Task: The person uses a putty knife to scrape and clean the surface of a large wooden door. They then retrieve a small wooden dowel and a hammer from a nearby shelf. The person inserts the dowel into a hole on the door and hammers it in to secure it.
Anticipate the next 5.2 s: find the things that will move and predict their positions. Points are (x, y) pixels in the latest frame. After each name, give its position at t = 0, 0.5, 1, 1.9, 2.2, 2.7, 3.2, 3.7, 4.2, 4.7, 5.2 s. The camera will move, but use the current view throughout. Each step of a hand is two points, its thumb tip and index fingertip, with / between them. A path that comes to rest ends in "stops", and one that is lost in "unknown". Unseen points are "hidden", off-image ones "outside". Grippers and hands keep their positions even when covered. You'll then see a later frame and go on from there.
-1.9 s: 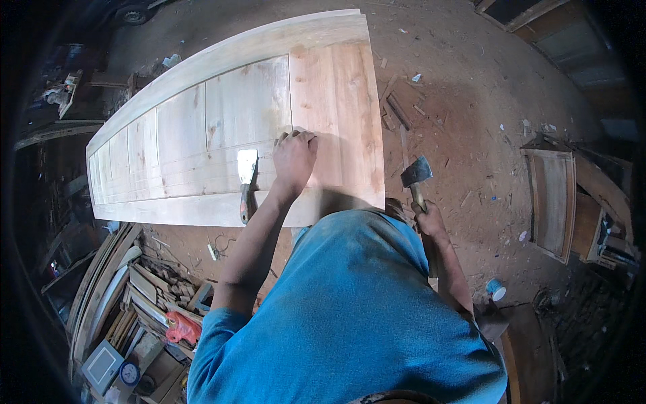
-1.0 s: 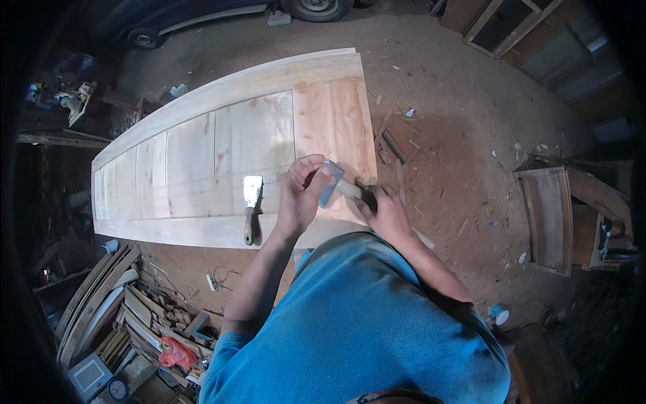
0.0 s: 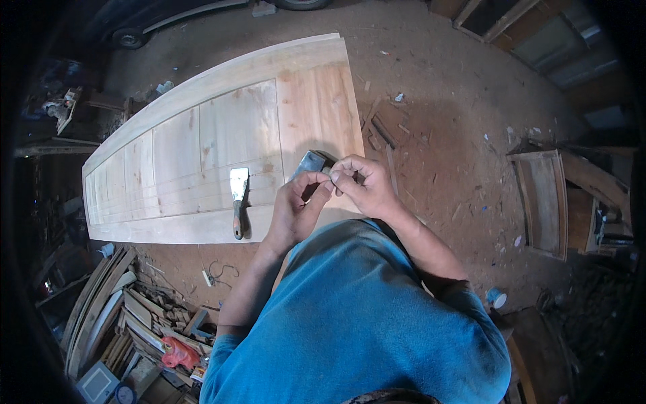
putty knife with dark handle: (238, 200) (238, 200) (238, 200) (253, 209) (250, 214) (251, 216) (265, 211) (256, 202) (266, 217) (276, 227) (275, 226)
small wooden dowel: (332, 180) (337, 185) (257, 204) (242, 208) (242, 211) (247, 214) (257, 215) (249, 207) (268, 225) stops
left hand: (328, 186)/(329, 186) (334, 190)/(335, 188) (258, 209)/(262, 207) (242, 210)/(244, 209) (241, 214)/(243, 211) (248, 216)/(248, 213) (258, 216)/(257, 212) (250, 212)/(252, 208) (264, 229)/(267, 230) stops
right hand: (334, 176)/(332, 178) (338, 176)/(337, 181) (278, 196)/(284, 191) (248, 213)/(255, 214) (245, 216)/(254, 216) (248, 217)/(257, 214) (260, 212)/(266, 209) (250, 204)/(254, 207) (274, 219)/(265, 211) (292, 224)/(273, 223) (290, 220)/(274, 221)

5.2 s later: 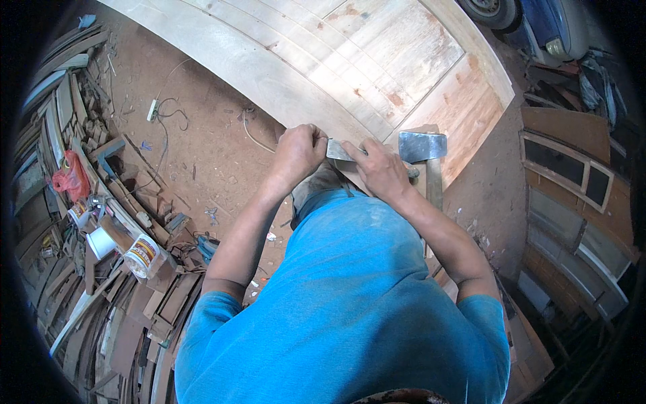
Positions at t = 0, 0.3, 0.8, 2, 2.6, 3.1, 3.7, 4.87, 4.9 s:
putty knife with dark handle: (352, 155) (353, 154) (353, 154) (371, 105) (382, 109) stops
small wooden dowel: (329, 139) (329, 139) (328, 140) (343, 114) (394, 128) (404, 136) (412, 142) (427, 128) (430, 125)
left hand: (324, 139)/(318, 139) (323, 139)/(318, 139) (324, 139)/(318, 140) (345, 118)/(342, 116) (393, 134)/(389, 132) (400, 141)/(400, 136) (411, 147)/(411, 142) (428, 129)/(425, 126) (431, 127)/(427, 123)
right hand: (362, 159)/(346, 144) (362, 159)/(347, 144) (361, 159)/(348, 144) (367, 109)/(371, 95) (399, 130)/(390, 129) (408, 135)/(401, 133) (414, 144)/(412, 140) (433, 160)/(447, 156) (431, 165)/(447, 159)

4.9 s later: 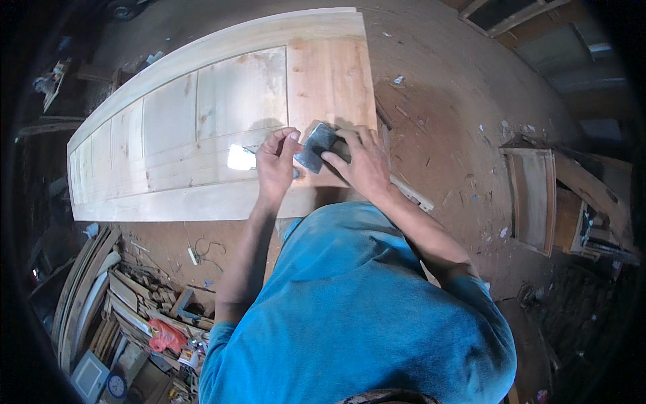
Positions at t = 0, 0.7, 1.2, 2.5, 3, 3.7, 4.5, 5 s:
hatchet with wooden handle: (340, 155) (415, 187) (413, 184) (386, 139) (391, 138) (406, 147) (396, 142) (389, 141)
small wooden dowel: (298, 132) (362, 118) (362, 114) hidden hidden hidden hidden hidden
left hand: (297, 135)/(298, 132) (357, 120)/(357, 114) stops
right hand: (329, 156)/(341, 136) (411, 201)/(414, 204) (412, 199)/(411, 205) (385, 154)/(397, 157) (388, 152)/(398, 155) (402, 160)/(407, 165) (390, 153)/(400, 157) (387, 154)/(397, 158)

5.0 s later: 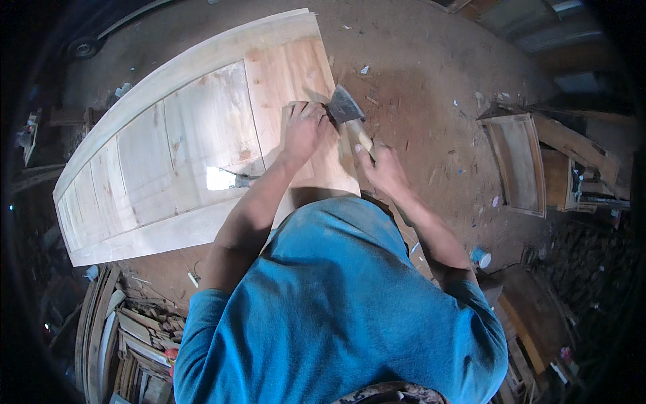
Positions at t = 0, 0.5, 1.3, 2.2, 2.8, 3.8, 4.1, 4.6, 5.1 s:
hatchet with wooden handle: (360, 134) (362, 134) (383, 145) (392, 153) (383, 158) stops
left hand: (325, 118)/(323, 112) (319, 104)/(321, 85) (330, 118)/(329, 113) (310, 127)/(311, 118) (258, 132)/(255, 134) (324, 117)/(313, 104) (327, 118)/(315, 102) (327, 115)/(317, 101) (318, 84)/(303, 78)
right hand: (359, 148)/(371, 150) (361, 145)/(373, 149) (380, 158)/(386, 164) (389, 164)/(391, 173) (382, 169)/(386, 177) stops

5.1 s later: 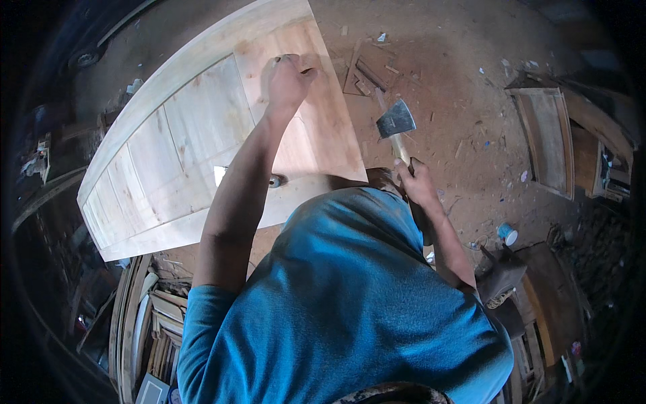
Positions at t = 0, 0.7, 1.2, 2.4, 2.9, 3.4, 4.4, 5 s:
hatchet with wooden handle: (401, 148) (395, 145) (395, 146) (398, 154) (398, 155) (396, 154) (392, 141) (368, 124)
left hand: (317, 71)/(301, 66) (314, 60)/(294, 56) (316, 58)/(295, 52) (320, 93)/(321, 88) (330, 103)/(320, 83) (324, 106)/(314, 81) (327, 104)/(329, 95) (330, 109)/(325, 92)
right hand: (398, 162)/(402, 170) (394, 158)/(400, 167) (394, 159)/(401, 169) (395, 166)/(401, 172) (395, 169)/(402, 174) (396, 167)/(400, 172) (390, 158)/(394, 166) (371, 141)/(382, 133)

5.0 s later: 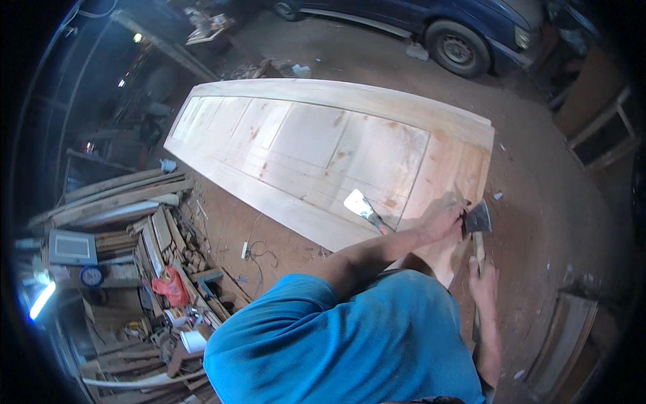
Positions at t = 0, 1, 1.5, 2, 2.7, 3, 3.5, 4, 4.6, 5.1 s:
hatchet with wooden handle: (478, 246) (486, 243) (487, 244) (487, 242) (489, 242) (490, 238) (492, 240) (477, 255) (472, 256) (459, 253)
left hand: (458, 220)/(464, 207) (461, 219)/(466, 212) (459, 225)/(464, 205) (460, 226)/(464, 205) (460, 226)/(465, 202) (460, 226)/(463, 203) (459, 228)/(463, 211) (457, 225)/(460, 218) (434, 205)/(434, 201) (430, 200)/(427, 193)
right hand: (474, 258)/(480, 259) (480, 254)/(487, 255) (481, 255)/(487, 256) (481, 254)/(486, 257) (484, 252)/(491, 248) (485, 249)/(491, 247) (488, 250)/(495, 247) (474, 266)/(481, 262) (479, 269)/(487, 253) (466, 269)/(473, 253)

